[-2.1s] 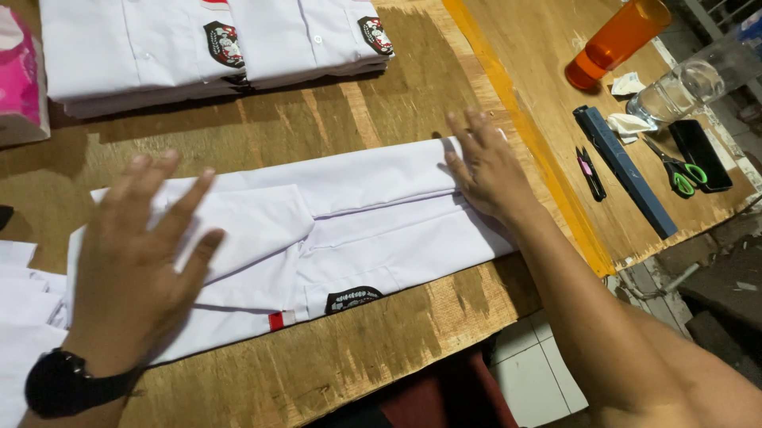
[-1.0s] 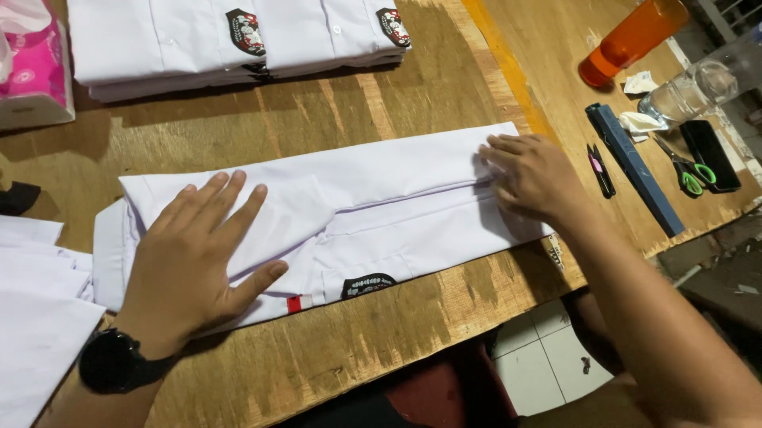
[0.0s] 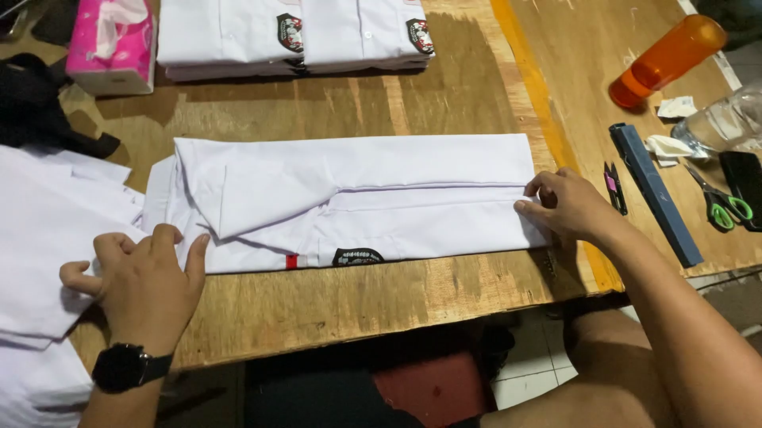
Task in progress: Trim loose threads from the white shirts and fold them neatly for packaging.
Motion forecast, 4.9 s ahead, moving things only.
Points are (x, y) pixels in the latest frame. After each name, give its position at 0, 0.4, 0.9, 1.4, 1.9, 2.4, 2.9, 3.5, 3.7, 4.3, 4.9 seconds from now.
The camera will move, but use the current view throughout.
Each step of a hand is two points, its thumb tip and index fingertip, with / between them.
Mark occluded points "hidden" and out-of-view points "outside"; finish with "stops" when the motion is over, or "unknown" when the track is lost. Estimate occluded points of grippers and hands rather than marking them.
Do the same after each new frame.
white collared shirt with badge: (339, 204) (344, 209) (348, 210) (350, 206) (347, 209) (353, 210) (352, 208) (360, 210) (362, 208) (373, 205) (431, 211)
left hand: (201, 238)/(177, 249) (189, 238)/(166, 258) (186, 247)/(161, 246) (360, 240)/(345, 192) (415, 225)/(407, 186) (416, 225)/(408, 187) (416, 223)/(408, 187) (412, 219)/(406, 181) (385, 218)/(373, 176) (393, 218)/(398, 184) (447, 221)/(451, 182)
right hand: (514, 206)/(527, 197) (521, 195)/(541, 223) (532, 196)/(549, 205) (501, 181)/(529, 193) (500, 178)/(521, 185) (518, 154)/(525, 185) (527, 165)/(520, 178) (525, 165)/(519, 174) (525, 148)/(530, 166) (538, 151)/(530, 151) (620, 111)/(594, 112)

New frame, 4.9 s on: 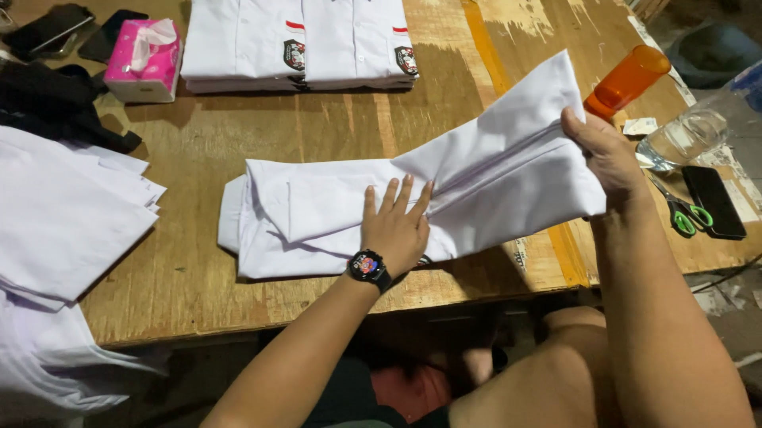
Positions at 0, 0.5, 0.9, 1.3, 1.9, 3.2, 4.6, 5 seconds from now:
white collared shirt with badge: (411, 204) (427, 205) (374, 192) (362, 205) (356, 207) (343, 222) stops
left hand: (426, 215)/(430, 181) (436, 230)/(440, 199) (275, 162)/(325, 190) (324, 198)/(314, 205) (301, 192)/(287, 194) (285, 181)/(267, 195) (371, 248)/(378, 187) (363, 255)/(367, 177)
right hand: (566, 113)/(547, 116) (516, 101)/(507, 93) (297, 181)/(317, 147) (426, 263)/(441, 184) (430, 267)/(462, 217) (427, 184)/(427, 188) (366, 234)/(407, 197) (363, 237)/(407, 203)

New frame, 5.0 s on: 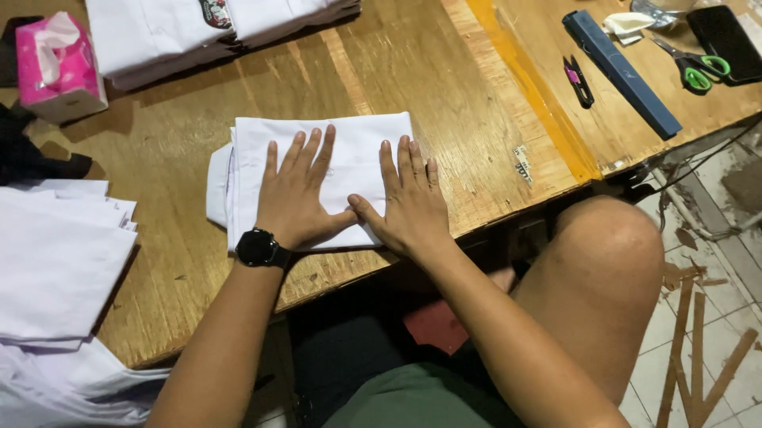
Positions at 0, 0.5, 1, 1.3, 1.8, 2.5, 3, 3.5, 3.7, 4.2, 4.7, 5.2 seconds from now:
white collared shirt with badge: (321, 182) (322, 185) (321, 190) (323, 188) (326, 182) (314, 184) (344, 200) (350, 203) (350, 202) (344, 191) stops
left hand: (356, 214)/(335, 130) (320, 166)/(284, 135) (366, 207)/(329, 153) (367, 203)/(330, 150) (350, 189)/(317, 150) (204, 149)/(286, 133) (250, 134)/(246, 123) (272, 134)/(269, 136) (273, 126)/(273, 129) (258, 110)/(264, 107) (240, 115)/(252, 140) (267, 125)/(280, 135)
right hand: (349, 197)/(387, 147) (354, 199)/(388, 153) (390, 105)/(392, 113) (384, 112)/(403, 121) (371, 164)/(392, 168) (327, 287)/(284, 259) (405, 171)/(391, 141) (375, 105)/(376, 103) (377, 97)/(377, 96) (379, 87)/(379, 86) (392, 81)/(393, 96) (390, 98)/(392, 115)

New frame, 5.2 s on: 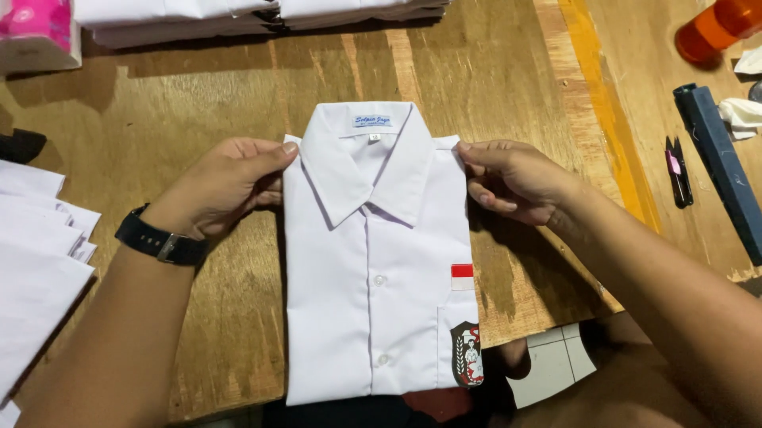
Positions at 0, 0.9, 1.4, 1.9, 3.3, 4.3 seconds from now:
left hand: (296, 150)/(309, 163) (288, 141)/(269, 116) (309, 181)/(276, 126) (397, 303)/(392, 228) (407, 376)/(385, 284) (394, 401)/(392, 324)
right hand: (460, 150)/(455, 169) (457, 154)/(457, 164) (444, 182)/(465, 143) (393, 255)/(427, 193) (403, 287)/(431, 237) (403, 333)/(440, 268)

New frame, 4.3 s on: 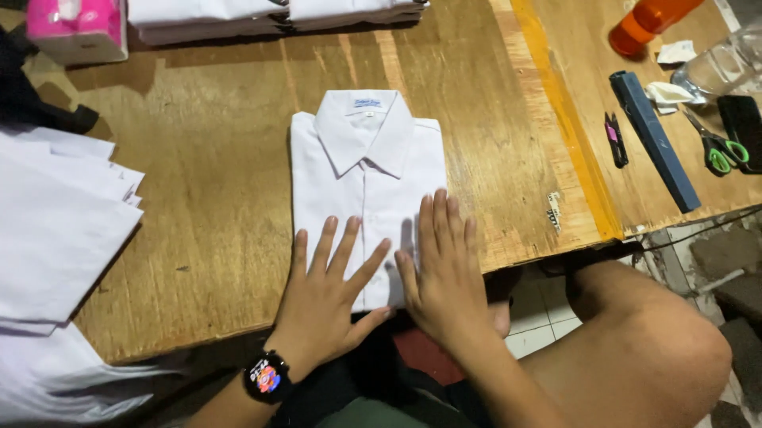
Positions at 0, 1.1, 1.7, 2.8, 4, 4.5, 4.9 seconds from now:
white collared shirt with badge: (369, 204) (379, 222) (437, 364) (378, 366) outside outside outside
left hand: (394, 311)/(390, 241) (379, 303)/(410, 282) (352, 376)/(320, 320) (309, 373)/(340, 343) outside outside outside
right hand: (399, 255)/(425, 200) (454, 320)/(470, 286) (484, 277)/(443, 246) (461, 316)/(433, 316) outside outside outside

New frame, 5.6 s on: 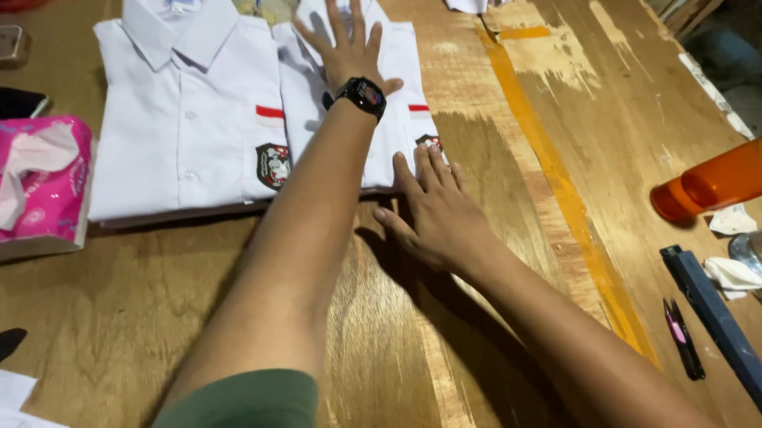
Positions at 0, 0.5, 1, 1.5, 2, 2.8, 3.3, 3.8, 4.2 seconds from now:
left hand: (402, 82)/(380, 20) outside outside outside outside outside unknown
right hand: (378, 211)/(398, 154) outside outside outside outside outside unknown

